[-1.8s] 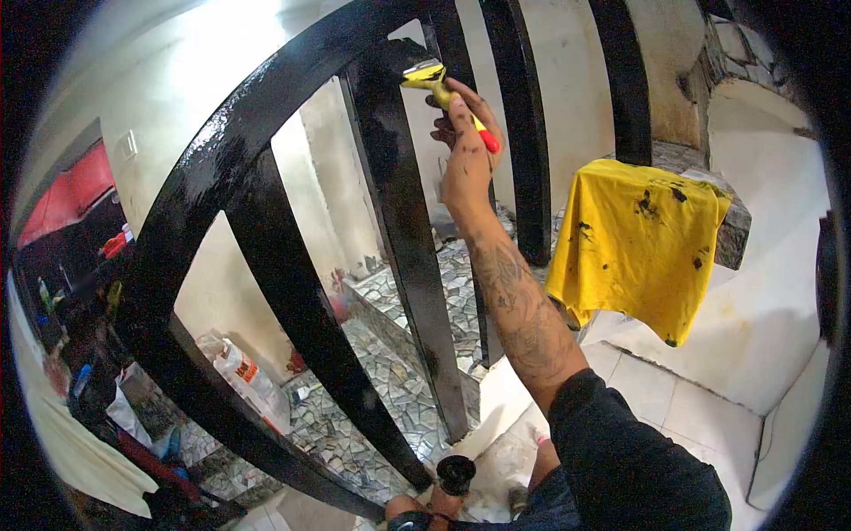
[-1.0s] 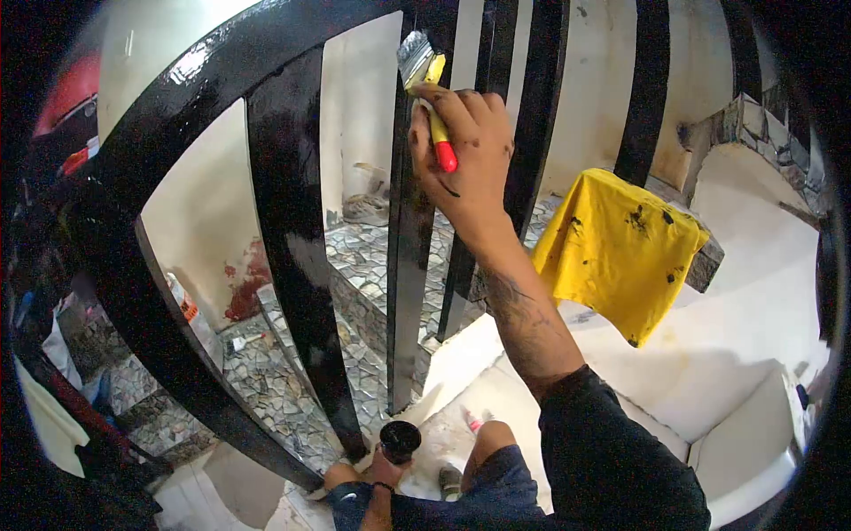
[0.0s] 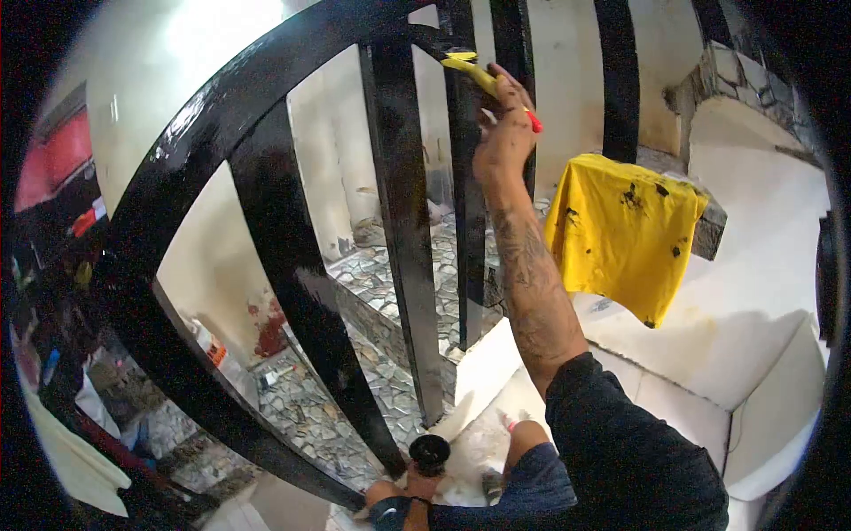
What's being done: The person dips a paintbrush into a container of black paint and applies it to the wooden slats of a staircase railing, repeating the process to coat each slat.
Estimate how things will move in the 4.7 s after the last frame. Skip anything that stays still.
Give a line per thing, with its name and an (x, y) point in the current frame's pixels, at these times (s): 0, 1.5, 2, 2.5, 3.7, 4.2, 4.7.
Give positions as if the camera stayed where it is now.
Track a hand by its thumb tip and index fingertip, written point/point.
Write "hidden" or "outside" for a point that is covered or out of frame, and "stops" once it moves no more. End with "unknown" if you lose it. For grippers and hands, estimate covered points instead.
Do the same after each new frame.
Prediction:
yellow paintbrush with red tip: (473, 72) (477, 62) (471, 61) (475, 99) (510, 71) (453, 310) (477, 362)
right hand: (504, 80)/(497, 67) (504, 68)/(493, 59) (498, 70)/(487, 59) (513, 107)/(493, 95) (512, 55)/(491, 64) (474, 323)/(468, 315) (507, 363)/(497, 360)

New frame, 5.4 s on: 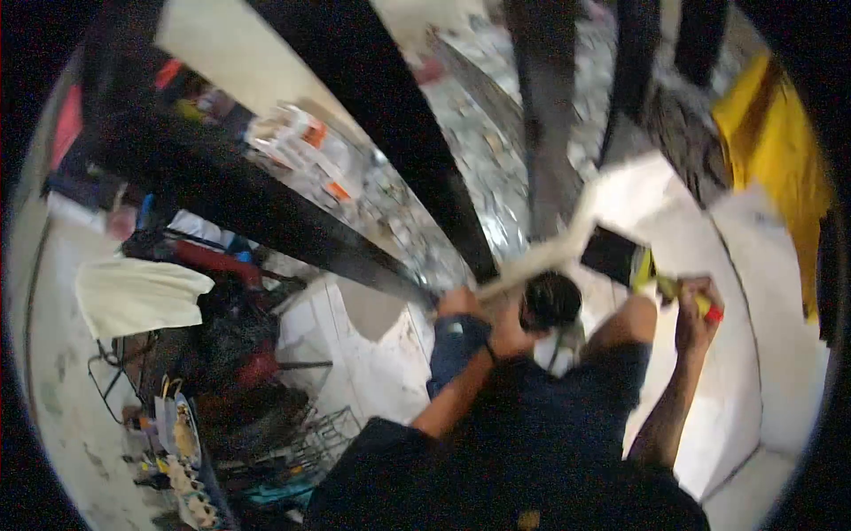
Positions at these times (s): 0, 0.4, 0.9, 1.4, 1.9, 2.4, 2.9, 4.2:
yellow paintbrush with red tip: (649, 272) (618, 311) (560, 315) (569, 315) (576, 319) (592, 322) (632, 329) (575, 325)
small can of black paint: (549, 303) (542, 293) (541, 312) (534, 307) (534, 311) (544, 310) (536, 285) (539, 304)
left hand: (548, 336)/(527, 288) (538, 313)/(522, 270) (532, 319)/(517, 282) (541, 324)/(518, 277) (543, 328)/(523, 282) (543, 325)/(523, 281) (548, 323)/(540, 287) (539, 329)/(527, 288)
right hand: (686, 291)/(685, 289) (633, 340)/(637, 323) (574, 331)/(567, 314) (570, 318)/(580, 310) (571, 331)/(583, 316) (597, 329)/(600, 317) (628, 332)/(627, 327) (583, 364)/(574, 337)

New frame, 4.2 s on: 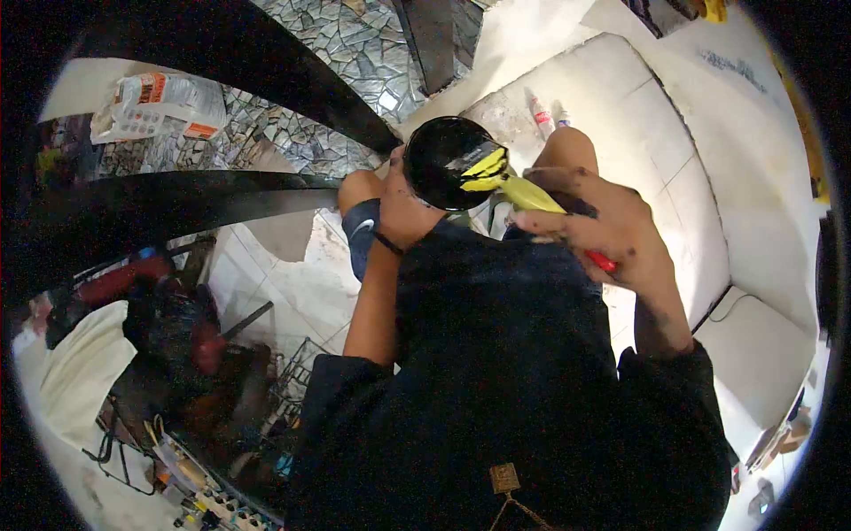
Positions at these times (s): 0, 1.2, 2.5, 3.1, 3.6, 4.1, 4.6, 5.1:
yellow paintbrush with red tip: (519, 189) (520, 204) (556, 164) (519, 137) (511, 156) (411, 67) hidden hidden
small can of black paint: (452, 163) (484, 184) (460, 167) (425, 161) (384, 189) (398, 186) (390, 214) (393, 205)
left hand: (463, 196)/(429, 148) (467, 201)/(444, 157) (456, 188)/(420, 148) (447, 191)/(387, 161) (430, 211)/(362, 190) (426, 216)/(379, 187) (414, 237)/(380, 215) (424, 227)/(382, 206)
right hand: (548, 247)/(523, 207) (544, 209)/(544, 193) (602, 164)/(594, 150) (598, 122)/(551, 119) (612, 128)/(543, 112) (571, 117)/(511, 40) unknown

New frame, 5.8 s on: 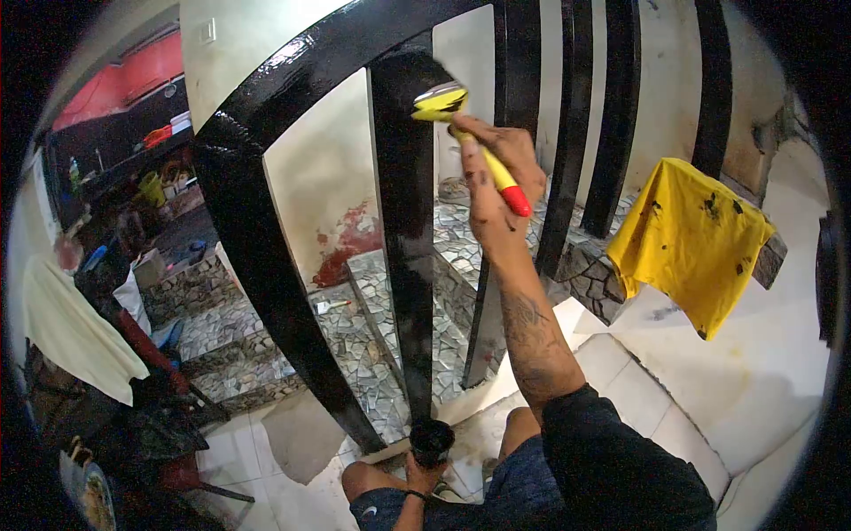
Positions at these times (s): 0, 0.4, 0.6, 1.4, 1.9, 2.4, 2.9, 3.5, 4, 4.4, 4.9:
yellow paintbrush with red tip: (451, 118) (461, 116) (442, 119) (454, 107) (439, 127) (428, 263) (431, 322) (440, 245) (484, 259) (490, 266) (495, 277)
right hand: (464, 143)/(462, 118) (472, 141)/(469, 117) (458, 143)/(454, 120) (471, 137)/(466, 115) (456, 153)/(452, 131) (435, 288)/(432, 270) (440, 342)/(434, 330) (449, 229)/(447, 222) (497, 236)/(494, 234) (504, 249)/(501, 247) (521, 281)/(511, 271)

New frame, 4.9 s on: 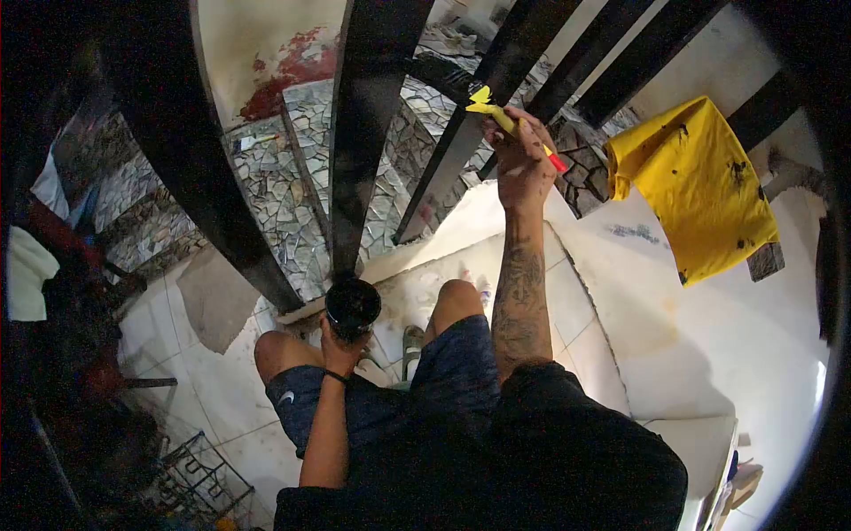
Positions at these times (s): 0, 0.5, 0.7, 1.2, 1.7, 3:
yellow paintbrush with red tip: (489, 110) (496, 120) (497, 118) (486, 199) (499, 277) hidden
small can of black paint: (351, 308) (354, 308) (354, 306) (345, 317) (379, 324) hidden
left hand: (370, 332)/(338, 308) (367, 330)/(337, 308) (371, 331)/(340, 308) (359, 336)/(337, 317) (388, 356)/(362, 320) unknown
right hand: (527, 126)/(513, 111) (529, 137)/(517, 120) (521, 135)/(512, 120) (528, 212)/(508, 201) (536, 288)/(528, 271) unknown

